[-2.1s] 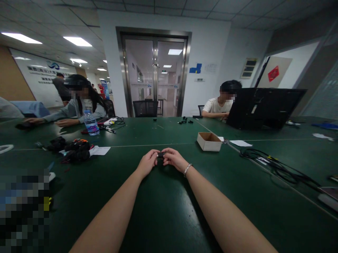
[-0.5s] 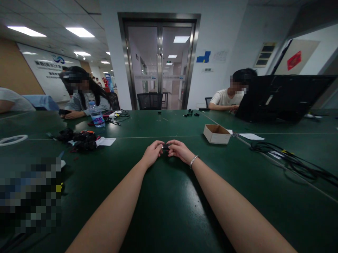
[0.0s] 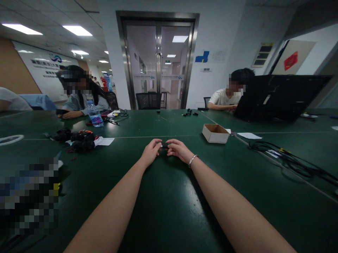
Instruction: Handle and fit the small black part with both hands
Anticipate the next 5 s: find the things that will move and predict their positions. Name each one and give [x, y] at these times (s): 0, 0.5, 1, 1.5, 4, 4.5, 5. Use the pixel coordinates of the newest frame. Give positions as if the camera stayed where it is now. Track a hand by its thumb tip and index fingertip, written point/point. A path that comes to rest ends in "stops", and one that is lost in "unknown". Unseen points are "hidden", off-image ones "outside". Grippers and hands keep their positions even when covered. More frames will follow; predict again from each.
small black plastic part: [165, 145] [165, 145] [164, 146] [164, 146] hidden [149, 158] [162, 150]

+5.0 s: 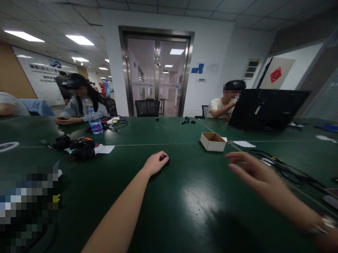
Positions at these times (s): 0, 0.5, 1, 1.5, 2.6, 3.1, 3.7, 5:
small black plastic part: [163, 157] [164, 152] stops
left hand: [169, 158]/[169, 158] [156, 148]/[160, 148] [161, 151]/[158, 149] [160, 149]/[157, 150] [162, 151]/[160, 152] [162, 149]/[159, 153] [161, 149]/[158, 155] [165, 157]/[160, 152]

